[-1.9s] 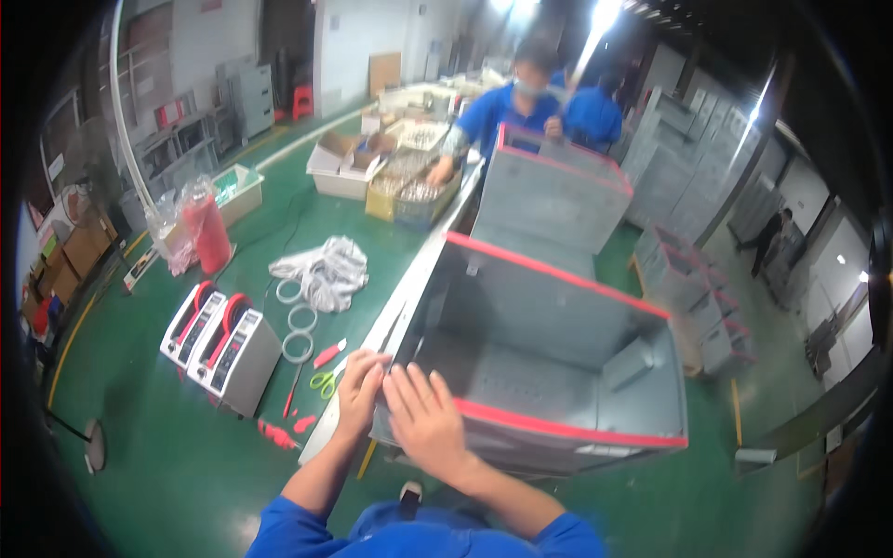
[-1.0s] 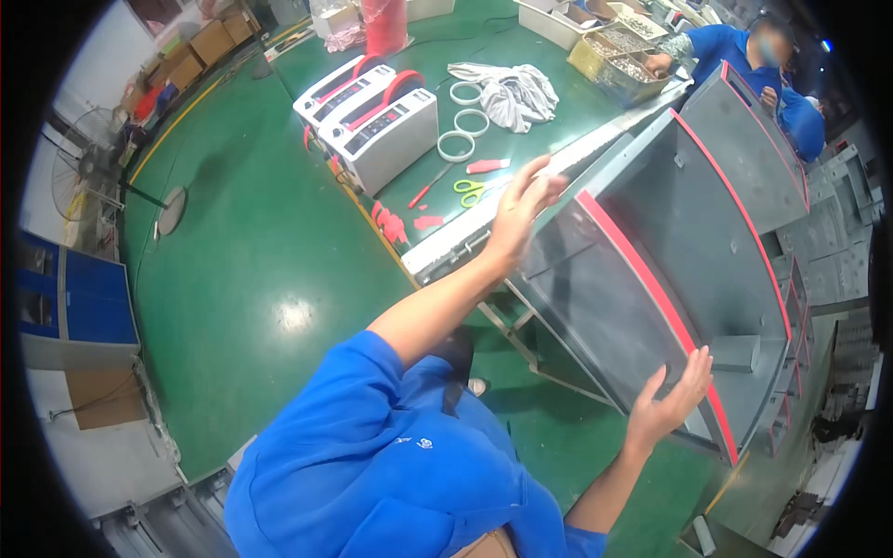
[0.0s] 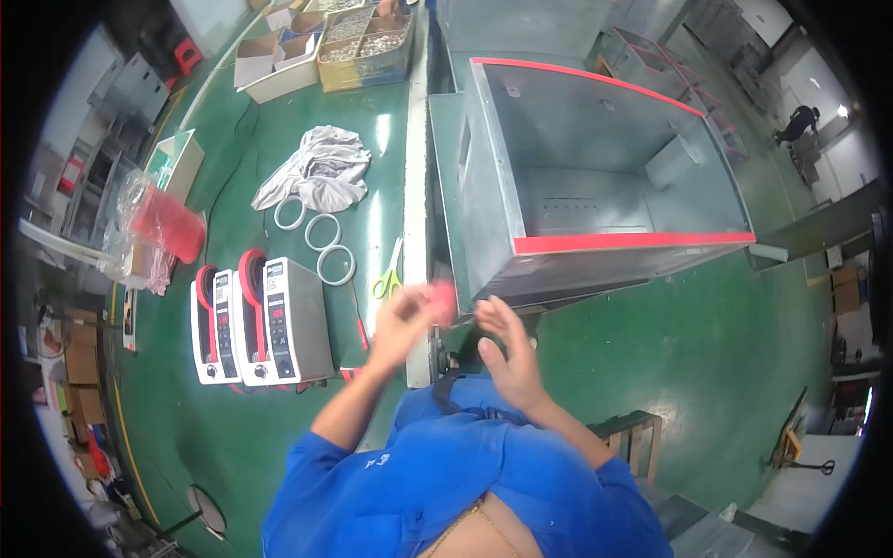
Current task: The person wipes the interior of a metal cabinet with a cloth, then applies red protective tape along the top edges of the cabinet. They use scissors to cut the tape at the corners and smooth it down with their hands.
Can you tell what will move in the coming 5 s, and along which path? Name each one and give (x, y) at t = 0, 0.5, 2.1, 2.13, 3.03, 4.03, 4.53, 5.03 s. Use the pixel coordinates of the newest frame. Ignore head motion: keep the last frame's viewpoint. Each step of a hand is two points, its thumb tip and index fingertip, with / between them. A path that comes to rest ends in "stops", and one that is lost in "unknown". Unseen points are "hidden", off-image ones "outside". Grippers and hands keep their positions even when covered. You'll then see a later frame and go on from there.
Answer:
red utility knife: (441, 301) (546, 300) (542, 286) (543, 286) (511, 279) (531, 277) hidden hidden
left hand: (434, 305)/(430, 291) (486, 252)/(495, 238) (477, 250)/(485, 235) (478, 250)/(485, 235) (474, 262)/(481, 248) (472, 273)/(478, 261) (465, 279)/(470, 267) (457, 275)/(463, 263)
right hand: (487, 341)/(494, 304) (555, 275)/(532, 281) (548, 259)/(530, 279) (549, 258)/(531, 279) (512, 267)/(500, 288) (534, 263)/(516, 279) (508, 269)/(496, 289) (601, 261)/(582, 272)

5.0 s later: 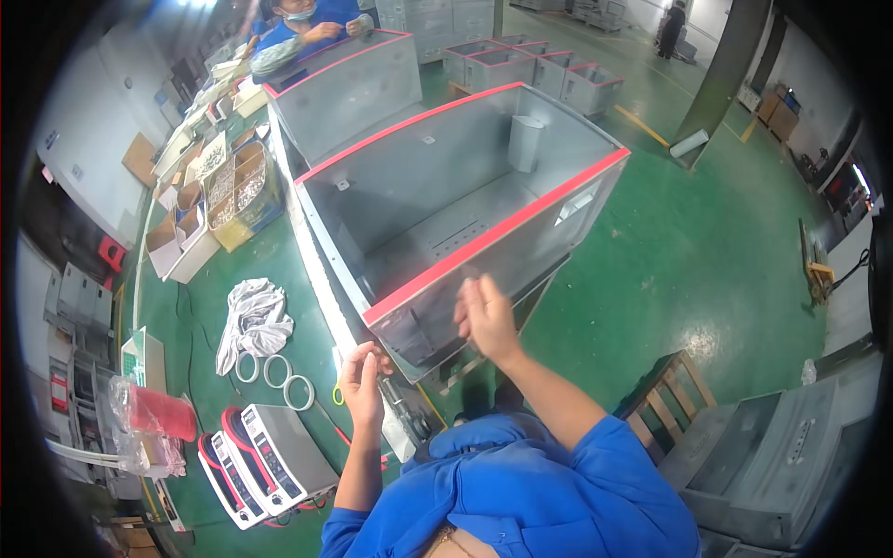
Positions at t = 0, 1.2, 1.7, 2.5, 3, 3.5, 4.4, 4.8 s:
gray metal cabinet: (460, 226) (467, 214) (464, 218) (448, 226) (468, 205) (474, 221) (470, 210) (473, 212)
long red tape strip: (505, 227) (505, 227) (517, 241) (494, 259) (528, 232) (531, 270) (528, 229) (527, 229)
left hand: (370, 357)/(372, 345) (311, 369)/(298, 352) (334, 356)/(326, 336) (337, 357)/(336, 335) (334, 362)/(320, 346) (335, 355)/(325, 341) (349, 343)/(347, 332) (353, 344)/(348, 341)
right hand: (469, 283)/(463, 300) (567, 263)/(557, 256) (606, 194)/(601, 187) (605, 182)/(604, 169) (623, 182)/(623, 166) (647, 162)/(643, 150) (633, 171)/(621, 156) (634, 172)/(622, 156)

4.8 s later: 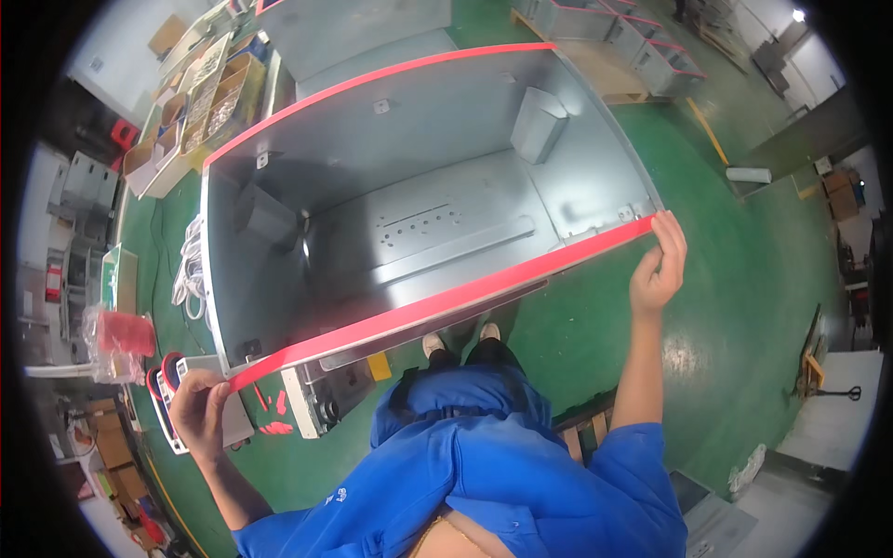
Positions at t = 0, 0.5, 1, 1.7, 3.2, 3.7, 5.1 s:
long red tape strip: (446, 300) (432, 299) (426, 285) (447, 287) (445, 291) (435, 294) (408, 306)
left hand: (223, 385)/(217, 383) (174, 395)/(171, 396) (168, 369)/(168, 365) (220, 363)/(219, 363) (231, 366)/(229, 366) (228, 362)/(224, 361) (240, 358)/(236, 359)
right hand: (663, 247)/(657, 220) (660, 245)/(653, 218) (657, 246)/(651, 218) (659, 247)/(654, 219) (583, 271)/(568, 241) (581, 274)/(563, 243) (488, 310)/(455, 288)

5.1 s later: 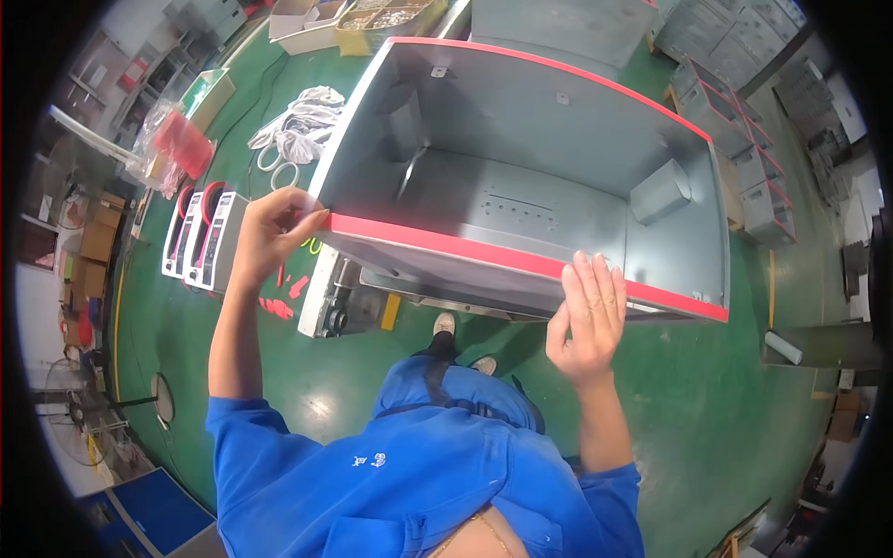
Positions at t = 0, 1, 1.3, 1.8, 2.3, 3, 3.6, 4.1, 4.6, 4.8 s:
gray metal cabinet: (519, 193) (519, 193) (519, 193) (519, 193) (519, 193) (519, 193) (519, 193) (519, 193) (537, 203) (540, 193)
long red tape strip: (519, 261) (509, 254) (511, 254) (512, 251) (513, 250) (644, 238) stops
left hand: (321, 215)/(315, 214) (328, 219)/(319, 215) (331, 219)/(322, 215) (332, 217)/(325, 214) (334, 216)/(321, 215) (304, 203)/(296, 184) (307, 230)/(307, 222) (322, 253)/(338, 220) (312, 213)/(334, 214) (311, 222)/(342, 214)
right hand: (576, 303)/(569, 268) (508, 286)/(492, 247) (504, 284)/(486, 247) (505, 281)/(487, 246) (506, 281)/(490, 245) (508, 279)/(489, 243) (341, 261)/(337, 224) (393, 269)/(390, 228) (716, 340)/(735, 321) (715, 313)/(733, 298)

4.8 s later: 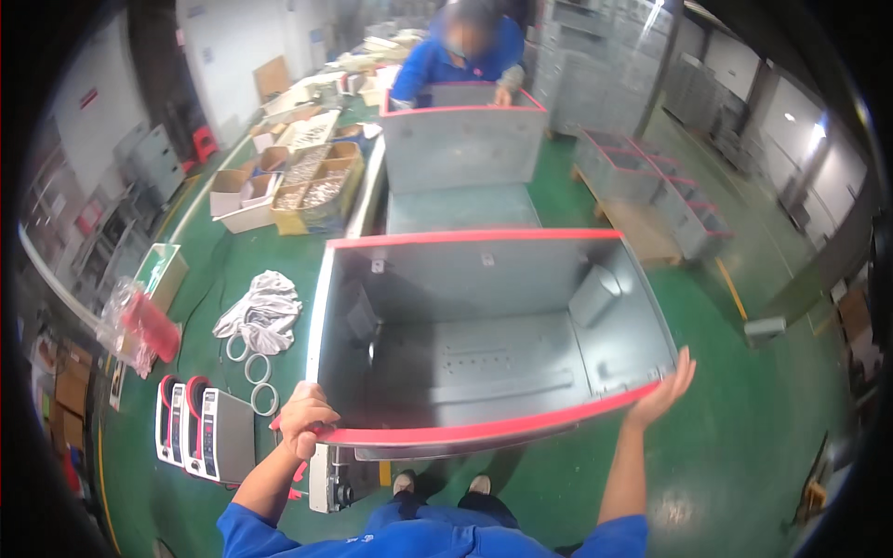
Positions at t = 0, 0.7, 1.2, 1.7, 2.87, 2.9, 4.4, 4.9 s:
gray metal cabinet: (488, 342) (497, 310) (494, 321) stops
short red tape strip: hidden hidden (220, 483) (227, 489) (393, 532) (395, 523) (425, 384) (425, 384)
left hand: (314, 437)/(334, 422) (518, 464)/(512, 434) (286, 509)/(291, 506) (237, 495)/(240, 498) (336, 506)/(336, 497) (332, 494)/(332, 486) (341, 284)/(339, 284) (339, 282)/(338, 281)
right hand: (671, 375)/(683, 353) (620, 314)/(617, 293) (405, 516)/(398, 497) (342, 537)/(335, 524) (485, 543)/(484, 540) (492, 536)/(490, 533) (522, 455)/(525, 455) (517, 456)/(521, 454)

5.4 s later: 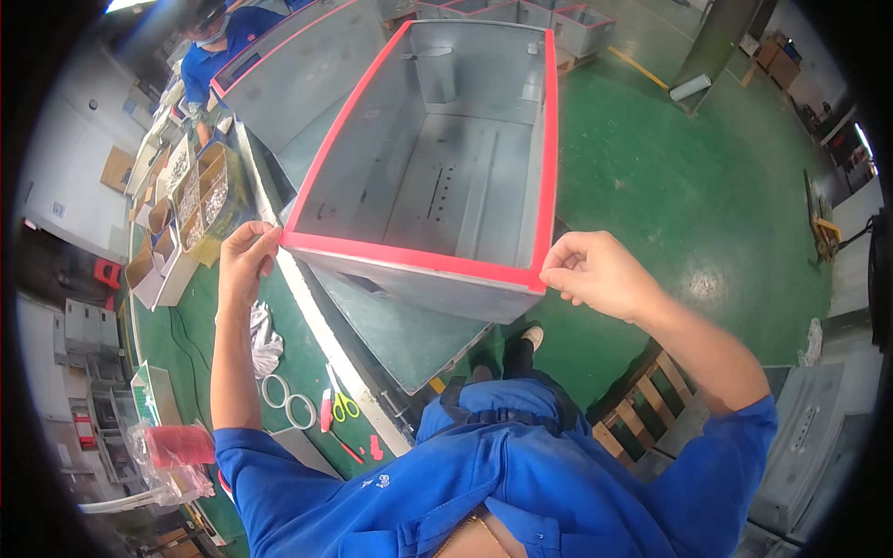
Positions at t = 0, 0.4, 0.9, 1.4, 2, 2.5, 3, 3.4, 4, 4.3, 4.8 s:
gray metal cabinet: (435, 177) (435, 177) (435, 177) (435, 177) (435, 177) (435, 177) (435, 177) (448, 191) (456, 178) stops
short red tape strip: (412, 258) (411, 258) (412, 260) (411, 262) (412, 263) (415, 264) (410, 260) (399, 255) stops
left hand: (275, 230)/(275, 232) (277, 228)/(277, 230) (278, 232)/(276, 231) (278, 233)/(277, 233) (278, 234)/(277, 236) (280, 234)/(278, 235) (280, 234)/(281, 233) (291, 231)/(291, 227) stops
right hand: (546, 274)/(549, 278) (542, 275)/(549, 275) (541, 276)/(546, 275) (545, 279)/(547, 276) (545, 279)/(549, 269) (555, 277)/(555, 265) (552, 276)/(559, 260) (555, 292)/(545, 280) (562, 290)/(548, 277) stops

